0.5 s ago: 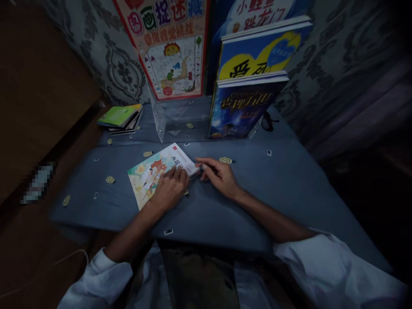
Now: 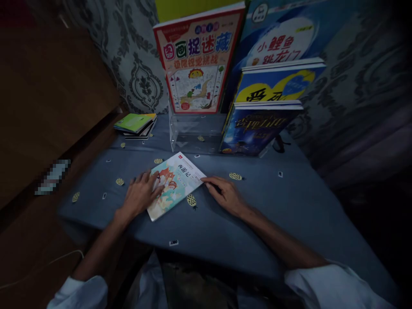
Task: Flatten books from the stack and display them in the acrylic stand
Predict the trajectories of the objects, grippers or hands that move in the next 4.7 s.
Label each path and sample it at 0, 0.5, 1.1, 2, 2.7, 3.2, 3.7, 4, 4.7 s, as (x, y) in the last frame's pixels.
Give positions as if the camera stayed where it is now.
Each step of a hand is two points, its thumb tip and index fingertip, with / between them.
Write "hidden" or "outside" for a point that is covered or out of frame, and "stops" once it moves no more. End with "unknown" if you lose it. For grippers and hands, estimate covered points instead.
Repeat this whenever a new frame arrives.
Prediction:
Journey to the West paperback with teal back cover: (173, 184) (179, 180) (176, 179) stops
left hand: (161, 185)/(158, 173) (171, 186)/(161, 176) (179, 211)/(182, 190) (179, 205)/(183, 192) (180, 197)/(184, 182) (181, 190)/(184, 174) (188, 169)/(187, 157) (197, 167)/(202, 158) (168, 165)/(170, 156)
right hand: (207, 184)/(198, 181) (196, 172)/(191, 165) (198, 181)/(191, 175) (192, 193)/(188, 181) (187, 213)/(185, 185) stops

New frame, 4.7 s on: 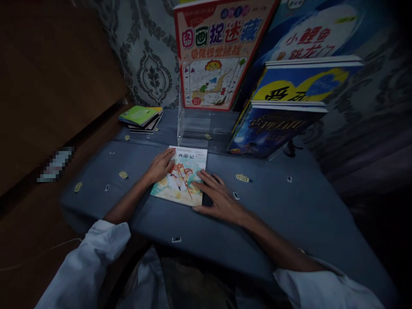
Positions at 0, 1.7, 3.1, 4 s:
Journey to the West paperback with teal back cover: (181, 174) (181, 174) (190, 150) (187, 187)
left hand: (173, 161)/(176, 151) (167, 154)/(165, 147) (165, 156)/(166, 146) (173, 179)/(178, 168)
right hand: (193, 209)/(190, 183) (187, 208)/(188, 179) (210, 168)/(209, 160) (212, 182)/(203, 177)

